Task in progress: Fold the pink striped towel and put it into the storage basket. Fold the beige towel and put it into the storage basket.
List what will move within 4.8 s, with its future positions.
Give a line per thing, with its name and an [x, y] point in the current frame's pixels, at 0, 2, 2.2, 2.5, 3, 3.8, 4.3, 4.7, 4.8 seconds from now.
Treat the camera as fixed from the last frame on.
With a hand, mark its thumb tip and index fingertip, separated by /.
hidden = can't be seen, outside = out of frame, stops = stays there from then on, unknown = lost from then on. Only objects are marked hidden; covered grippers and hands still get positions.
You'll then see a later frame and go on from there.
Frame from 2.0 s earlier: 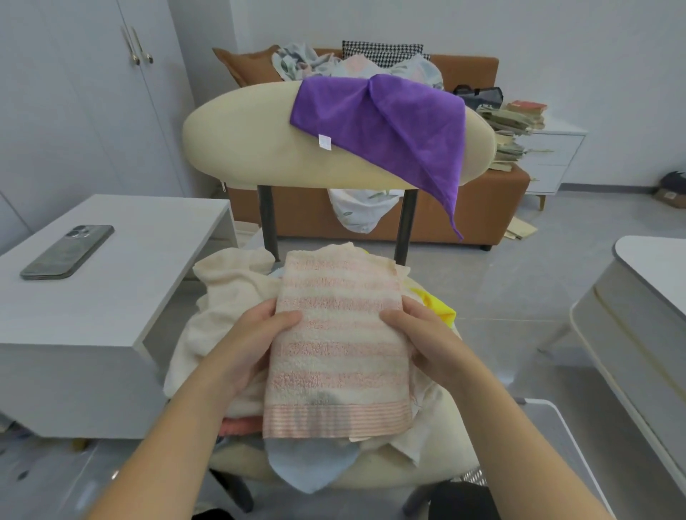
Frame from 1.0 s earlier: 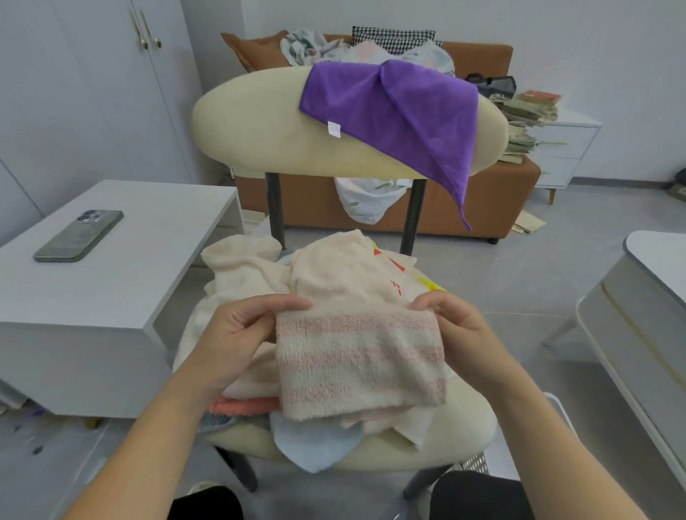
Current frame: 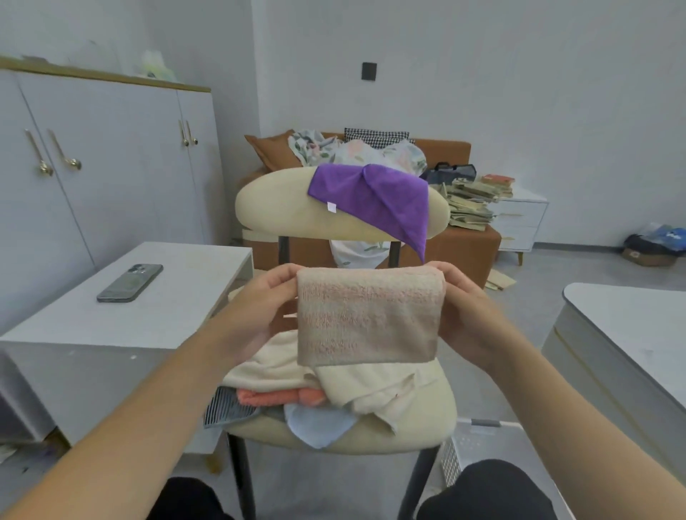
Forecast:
pink striped towel: [369, 315] outside outside outside outside hidden hidden hidden hidden
beige towel with red band: [364, 386] [364, 386] [364, 386] [364, 386] [364, 386] [364, 386] [352, 341] stops
right hand: [422, 281]/[417, 276] outside outside outside [515, 518]/[505, 499] [365, 354]/[364, 342] [393, 341]/[395, 351] [376, 347]/[374, 339] [375, 369]/[372, 345]

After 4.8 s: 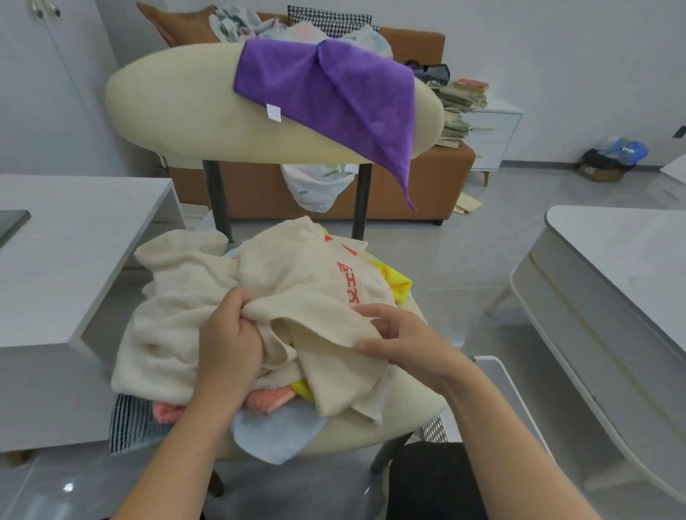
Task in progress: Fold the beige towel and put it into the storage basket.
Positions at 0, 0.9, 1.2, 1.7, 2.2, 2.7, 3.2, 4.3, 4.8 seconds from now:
beige towel with red band: [313, 300] [313, 297] [311, 295] [311, 289] [322, 287] [348, 280] [320, 261] [320, 61] outside
left hand: [242, 315]/[263, 316] [253, 298]/[263, 286] [245, 317]/[263, 282] [287, 303]/[292, 304] [305, 328]/[322, 289] [377, 282]/[373, 250] [390, 53]/[389, 89] unknown
right hand: [352, 350]/[345, 313] [343, 354]/[341, 326] [379, 320]/[367, 313] [346, 346]/[347, 331] [380, 312]/[367, 306] [410, 257]/[411, 249] [389, 125]/[387, 137] outside unknown

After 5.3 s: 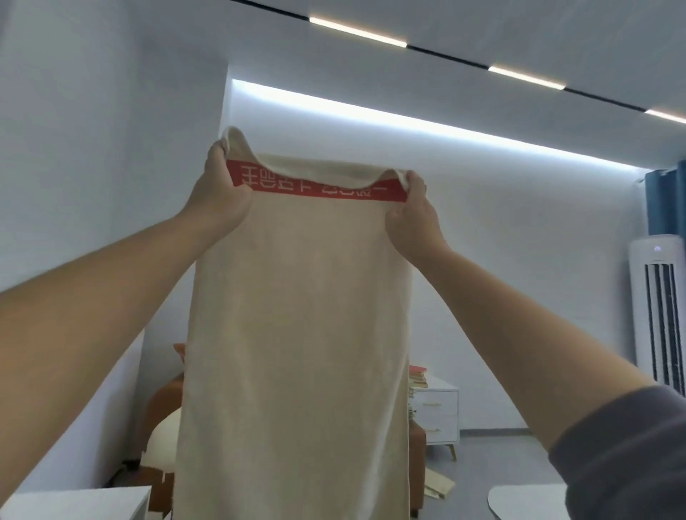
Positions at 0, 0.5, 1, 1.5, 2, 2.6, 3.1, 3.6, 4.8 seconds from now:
beige towel with red band: [300, 348] [292, 375] [270, 478] outside outside outside outside outside outside
left hand: [241, 183]/[230, 144] [250, 224]/[241, 197] [241, 345]/[236, 324] [183, 505]/[181, 506] outside outside outside outside outside
right hand: [403, 214]/[405, 172] [381, 257]/[381, 226] [347, 358]/[353, 333] [372, 518]/[358, 511] outside outside outside outside outside

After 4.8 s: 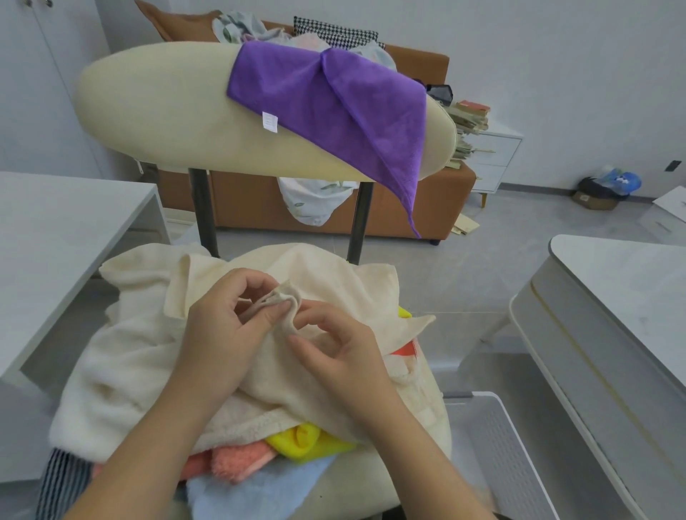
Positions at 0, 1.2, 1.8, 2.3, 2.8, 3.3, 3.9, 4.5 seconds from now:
beige towel with red band: [305, 316] [297, 320] [295, 313] [291, 314] [292, 313] [293, 318] [272, 298] [272, 282]
left hand: [290, 298]/[282, 292] [284, 306]/[296, 293] [291, 307]/[284, 317] [292, 308]/[254, 328] [291, 308]/[291, 306] [276, 290]/[274, 302] [143, 189]/[155, 200] [112, 188]/[127, 205]
right hand: [295, 335]/[289, 326] [294, 325]/[282, 331] [300, 320]/[287, 334] [298, 318]/[289, 338] [293, 320]/[281, 335] [274, 344]/[283, 362] [333, 332]/[357, 327] [435, 285]/[447, 292]

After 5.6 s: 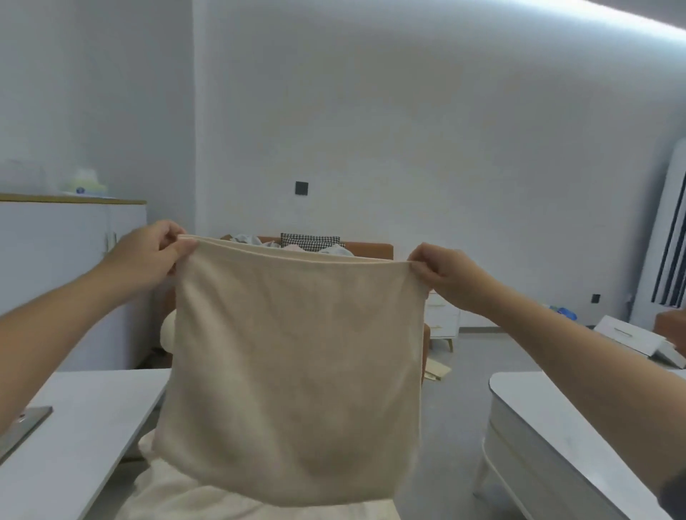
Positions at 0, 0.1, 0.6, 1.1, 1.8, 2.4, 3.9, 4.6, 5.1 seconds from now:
beige towel with red band: [295, 370] [285, 377] [297, 313] [290, 360] [292, 380] [275, 372] outside outside outside
left hand: [197, 236]/[191, 245] [192, 234]/[186, 243] [188, 217]/[193, 226] [169, 216]/[174, 230] [181, 236]/[186, 246] [163, 304]/[170, 318] [188, 459]/[193, 467] [196, 460]/[186, 483] [195, 442]/[194, 454]
right hand: [417, 264]/[412, 273] [416, 265]/[412, 270] [425, 247]/[424, 252] [414, 236]/[410, 240] [398, 252]/[394, 256] [390, 317]/[385, 322] [366, 497]/[373, 508] [371, 519]/outside [383, 507]/[394, 517]

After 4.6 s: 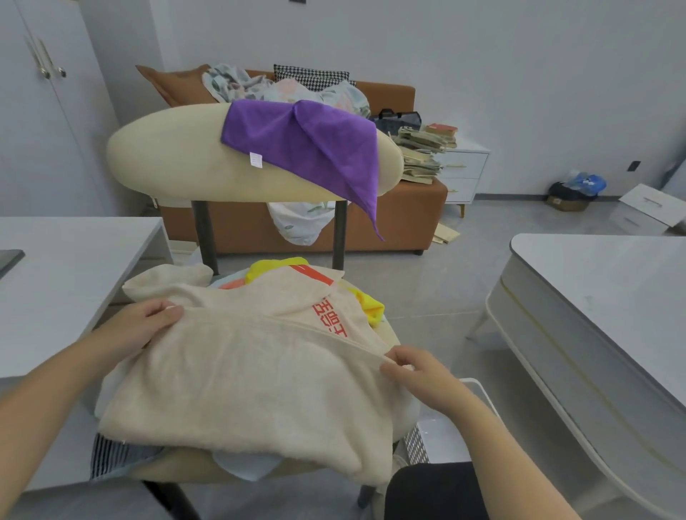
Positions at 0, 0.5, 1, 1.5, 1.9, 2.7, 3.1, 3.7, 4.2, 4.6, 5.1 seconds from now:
beige towel with red band: [257, 388] [262, 378] [266, 310] [257, 311] [260, 329] [287, 320] [286, 322] [280, 328] [323, 309] [355, 317] [359, 312]
left hand: [183, 308]/[177, 329] [170, 289]/[172, 302] [78, 248]/[62, 230] [92, 226]/[97, 245] [171, 284]/[166, 304] [239, 270]/[259, 284] [254, 319]/[255, 264] [244, 307]/[224, 292] [310, 310]/[322, 289] [326, 316]/[317, 285] [342, 310]/[341, 290]
right hand: [381, 366]/[388, 375] [396, 356]/[407, 365] [432, 252]/[431, 239] [402, 227]/[398, 235] [357, 278]/[362, 276] [283, 280]/[246, 288] [273, 322]/[257, 300] [296, 318]/[289, 284] [333, 285]/[313, 289] [369, 302]/[360, 299] [373, 289]/[369, 285]

